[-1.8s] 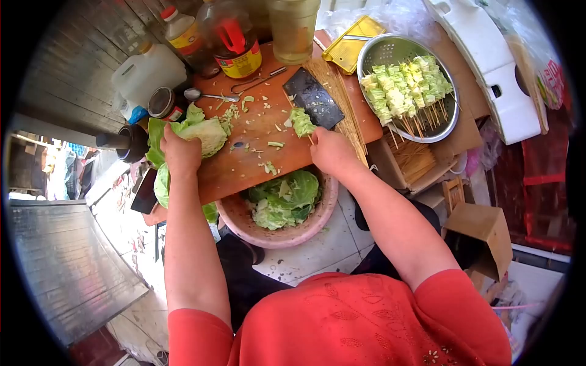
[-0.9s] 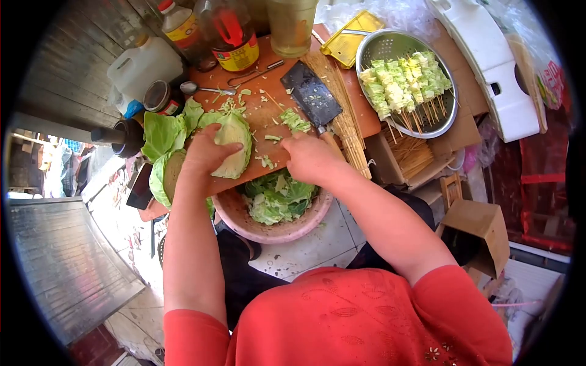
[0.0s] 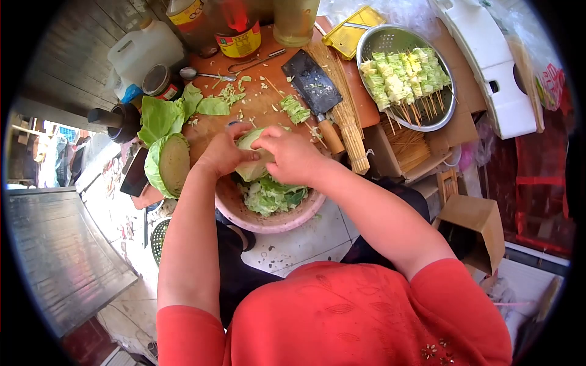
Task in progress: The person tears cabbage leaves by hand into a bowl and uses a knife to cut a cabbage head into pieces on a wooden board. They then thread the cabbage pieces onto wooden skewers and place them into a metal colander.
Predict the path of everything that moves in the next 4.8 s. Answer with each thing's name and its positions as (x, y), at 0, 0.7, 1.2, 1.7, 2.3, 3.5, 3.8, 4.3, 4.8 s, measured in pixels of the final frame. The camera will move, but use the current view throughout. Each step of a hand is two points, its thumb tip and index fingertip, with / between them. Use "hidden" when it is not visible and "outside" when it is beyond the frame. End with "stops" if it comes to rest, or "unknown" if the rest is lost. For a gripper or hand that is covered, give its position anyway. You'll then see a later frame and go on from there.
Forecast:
cabbage wedge: (254, 154) (256, 148) (258, 143) (271, 133) (275, 123) (219, 114) (212, 126) stops
cleaver with wooden handle: (311, 83) (311, 83) (311, 83) (311, 83) (311, 83) (311, 83) (311, 83) (311, 82) (269, 113)
pale inner cabbage piece: hidden hidden hidden hidden hidden (246, 130) (256, 135) (262, 137) (264, 135)
left hand: (255, 161)/(251, 129) (249, 154)/(242, 130) (250, 147)/(243, 126) (257, 149)/(248, 146) (256, 150)/(244, 131) (213, 130)/(198, 120) (250, 148)/(237, 141) (267, 135)/(257, 132) (263, 136)/(256, 132)
right hand: (270, 163)/(258, 147) (265, 154)/(257, 135) (265, 151)/(257, 131) (262, 148)/(256, 129) (267, 135)/(258, 125) (265, 146)/(252, 142) (283, 139)/(272, 124) (326, 139)/(325, 113) (299, 167)/(303, 146)

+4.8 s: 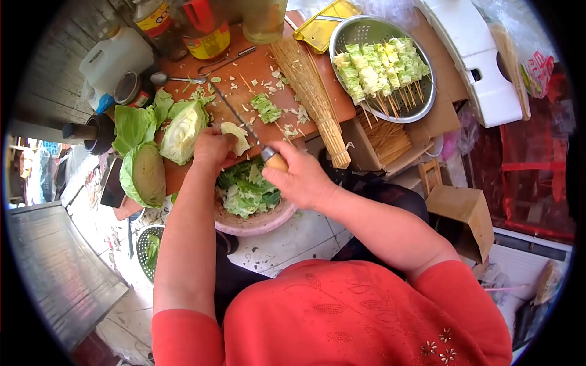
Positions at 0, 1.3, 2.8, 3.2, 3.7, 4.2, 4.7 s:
cleaver with wooden handle: (236, 115) (243, 122) (242, 121) (241, 123) (240, 117) (241, 137) (235, 132)
left hand: (234, 138)/(228, 134) (232, 132)/(224, 121) (236, 130)/(228, 135) (236, 129)/(229, 133) (231, 135)/(225, 135) (228, 137)/(223, 136) (234, 140)/(228, 137)
right hand: (269, 169)/(273, 147) (274, 173)/(276, 161) (273, 175)/(273, 162) (275, 169)/(272, 163) (268, 167)/(266, 152) (279, 182)/(276, 175) (270, 173)/(265, 163)

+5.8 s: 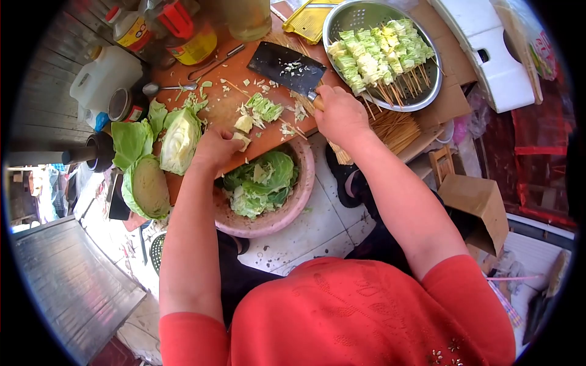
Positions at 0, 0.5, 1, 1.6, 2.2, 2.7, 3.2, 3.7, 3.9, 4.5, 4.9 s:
cleaver with wooden handle: (286, 69) (273, 80) stops
wooden skewer with cabbage pieces: (264, 108) (264, 108) (235, 109) (225, 148) (233, 132) (251, 104) (253, 107) (234, 129) (233, 130) (238, 125) (237, 122)
pale inner cabbage piece: (241, 141) (227, 130) (186, 119) (171, 111) (210, 111) (228, 85) (232, 88) (208, 117) (207, 119) (216, 107) (215, 105)
small pale cabbage chunk: (244, 124) (244, 124) (244, 124) (244, 124) (244, 124) (244, 124) (213, 109) (179, 94) (177, 93) (202, 91) (196, 91)
left hand: (241, 144)/(231, 142) (234, 139)/(228, 129) (185, 126)/(183, 117) (175, 119)/(165, 110) (202, 124)/(202, 106) (231, 120)/(225, 115) (248, 128)/(243, 124) (178, 101)/(178, 97) (178, 100)/(177, 93) (194, 98)/(195, 89) (192, 99)/(193, 86)
right hand: (321, 110)/(323, 98) (287, 125)/(287, 126) (258, 132)/(262, 130) (254, 169)/(257, 163) (253, 159)/(258, 160) (273, 134)/(273, 135) (279, 138)/(278, 141) (264, 160)/(267, 159) stops

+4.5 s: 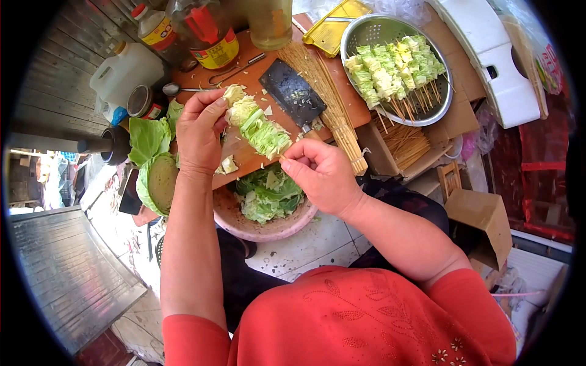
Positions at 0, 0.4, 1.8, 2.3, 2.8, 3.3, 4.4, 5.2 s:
wooden skewer with cabbage pieces: (261, 130) (260, 127) (245, 118) (236, 129) (236, 133) (232, 144) (235, 147) (229, 149)
small pale cabbage chunk: (233, 94) (231, 94) (224, 97) (212, 109) (212, 111) (201, 127) (208, 123) (208, 131)
left hand: (220, 101)/(221, 93) (218, 101)/(219, 89) (224, 167)/(220, 158) (238, 170)/(230, 164) (243, 174)/(235, 162) (180, 125)/(178, 125) (187, 115)/(185, 108) (183, 137)/(176, 106)
right hand: (285, 164)/(287, 166) (283, 164)/(284, 163) (269, 150)/(266, 157) (264, 161)/(263, 165) (264, 163)/(264, 168) (262, 175)/(263, 178) (266, 182)/(264, 190) (271, 187)/(270, 182)

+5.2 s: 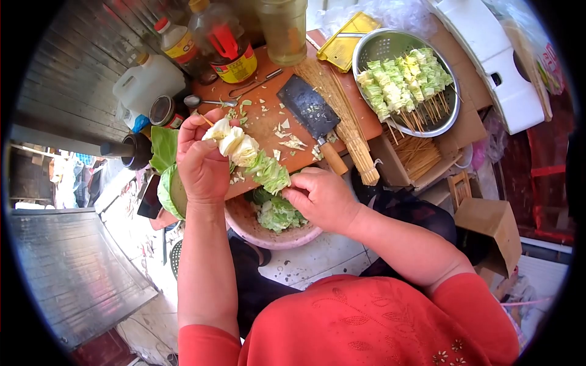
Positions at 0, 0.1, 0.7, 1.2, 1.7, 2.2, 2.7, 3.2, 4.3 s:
cabbage wedge: (231, 162) (231, 162) (231, 162) (231, 162) (231, 162) (219, 155) (219, 151) (221, 150) (254, 156)
cleaver with wooden handle: (308, 106) (308, 106) (308, 106) (308, 106) (308, 106) (308, 106) (308, 108) (299, 121) (272, 150)
wooden skewer with cabbage pieces: (251, 157) (253, 155) (338, 81) (417, 70) (404, 81) stops
left hand: (210, 145)/(203, 116) (209, 142)/(205, 111) (276, 146)/(257, 104) (297, 161)/(294, 126) (291, 153)/(288, 123) (198, 153)/(189, 141) (219, 158)/(199, 148) (220, 157)/(199, 150) (245, 147)/(247, 137)
right hand: (289, 193)/(288, 189) (291, 190)/(296, 187) (357, 121)/(357, 121) (427, 100)/(425, 101) (422, 107)/(423, 108) (344, 150)/(345, 137) (328, 152)/(330, 123) (328, 154)/(329, 134) (310, 190)/(309, 176)

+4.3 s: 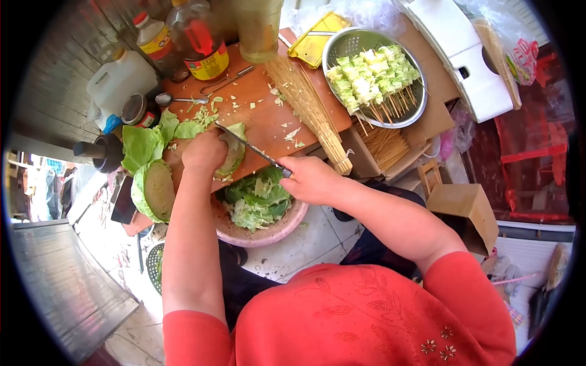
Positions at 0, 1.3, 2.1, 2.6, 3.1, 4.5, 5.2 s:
cabbage wedge: (229, 150) (231, 147) (235, 142) (236, 140) (234, 139) (188, 153) (188, 153)
cleaver with wooden handle: (245, 144) (258, 120) (243, 137) (244, 135) (237, 123) (250, 121) (250, 134)
left hand: (219, 143)/(219, 132) (219, 149)/(209, 134) (224, 142)/(215, 131) (224, 136)/(216, 126) (224, 136)/(218, 128) (239, 135)/(230, 130) (236, 132)/(232, 132)
right hand: (285, 181)/(283, 168) (281, 152)/(284, 147) (279, 173)/(281, 166) (278, 170)/(282, 165) (271, 157)/(273, 156) (280, 162)/(280, 151) (282, 170)/(284, 163)

